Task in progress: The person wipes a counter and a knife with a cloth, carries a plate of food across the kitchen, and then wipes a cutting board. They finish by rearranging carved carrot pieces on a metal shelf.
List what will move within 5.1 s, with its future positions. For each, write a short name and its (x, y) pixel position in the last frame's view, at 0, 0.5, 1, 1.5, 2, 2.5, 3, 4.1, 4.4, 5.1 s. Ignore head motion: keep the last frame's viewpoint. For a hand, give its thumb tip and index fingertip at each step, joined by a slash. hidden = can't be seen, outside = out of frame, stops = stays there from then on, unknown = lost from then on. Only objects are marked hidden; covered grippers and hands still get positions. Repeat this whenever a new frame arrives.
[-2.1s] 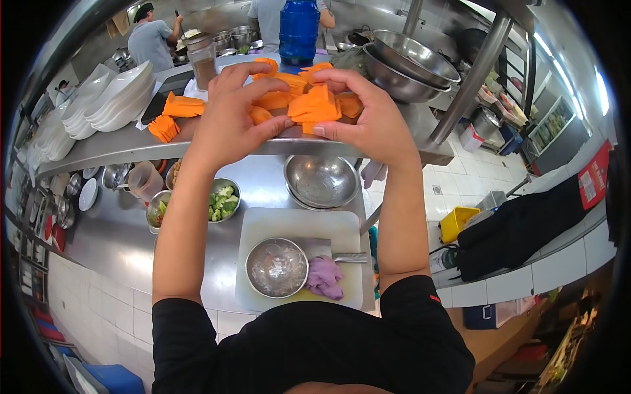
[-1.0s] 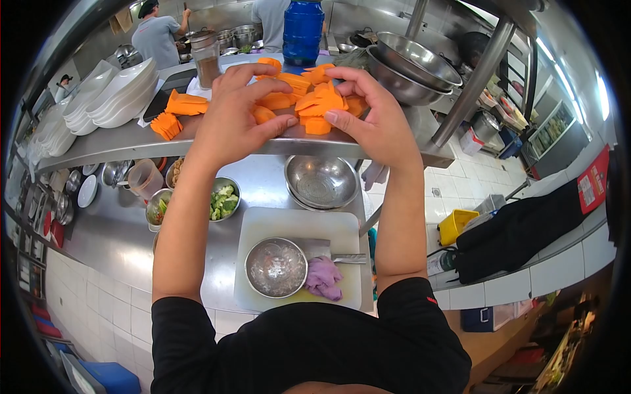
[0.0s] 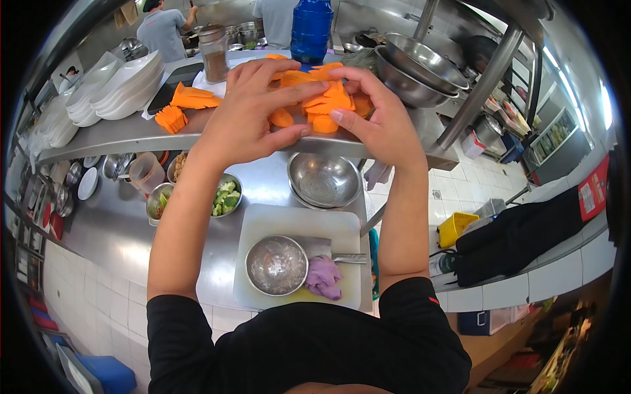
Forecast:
left hand: (297, 128)/(321, 88) (298, 127)/(314, 95) (298, 131)/(305, 96) (298, 134)/(311, 99) (291, 129)/(297, 99) (297, 129)/(314, 100) (292, 130)/(309, 95) (295, 131)/(311, 97) (287, 126)/(300, 102) (287, 126)/(299, 108)

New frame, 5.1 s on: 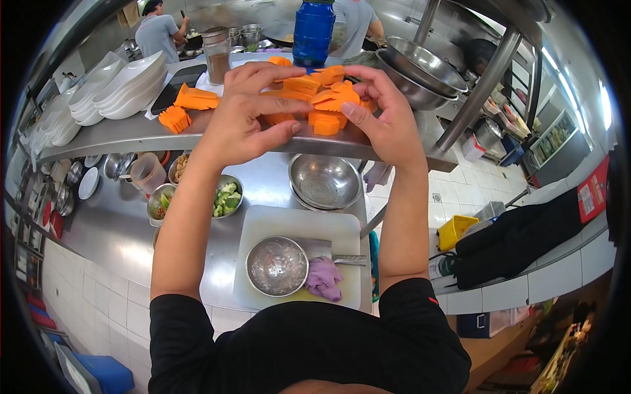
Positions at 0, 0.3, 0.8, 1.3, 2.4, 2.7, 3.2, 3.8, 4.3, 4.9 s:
left hand: (290, 127)/(302, 110) (287, 124)/(292, 104) (286, 121)/(289, 103) (274, 97)/(273, 81) (224, 282)/(224, 282) (224, 276)/(223, 277) stops
right hand: (342, 107)/(347, 73) (341, 104)/(346, 73) (360, 84)/(358, 69) (336, 106)/(344, 75) (358, 89)/(359, 73) (364, 86)/(363, 72) (367, 80)/(365, 69) stops

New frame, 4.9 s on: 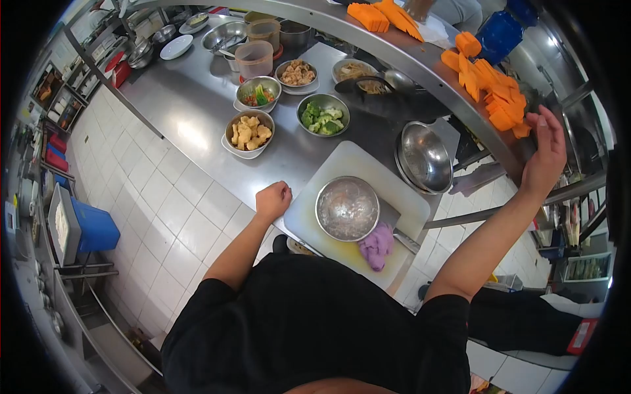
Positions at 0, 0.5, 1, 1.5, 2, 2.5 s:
right hand: (542, 117)/(539, 107) (542, 118)/(540, 107) (542, 118)/(539, 107) (540, 118)/(538, 107) (542, 119)/(541, 108) (547, 129)/(548, 119)

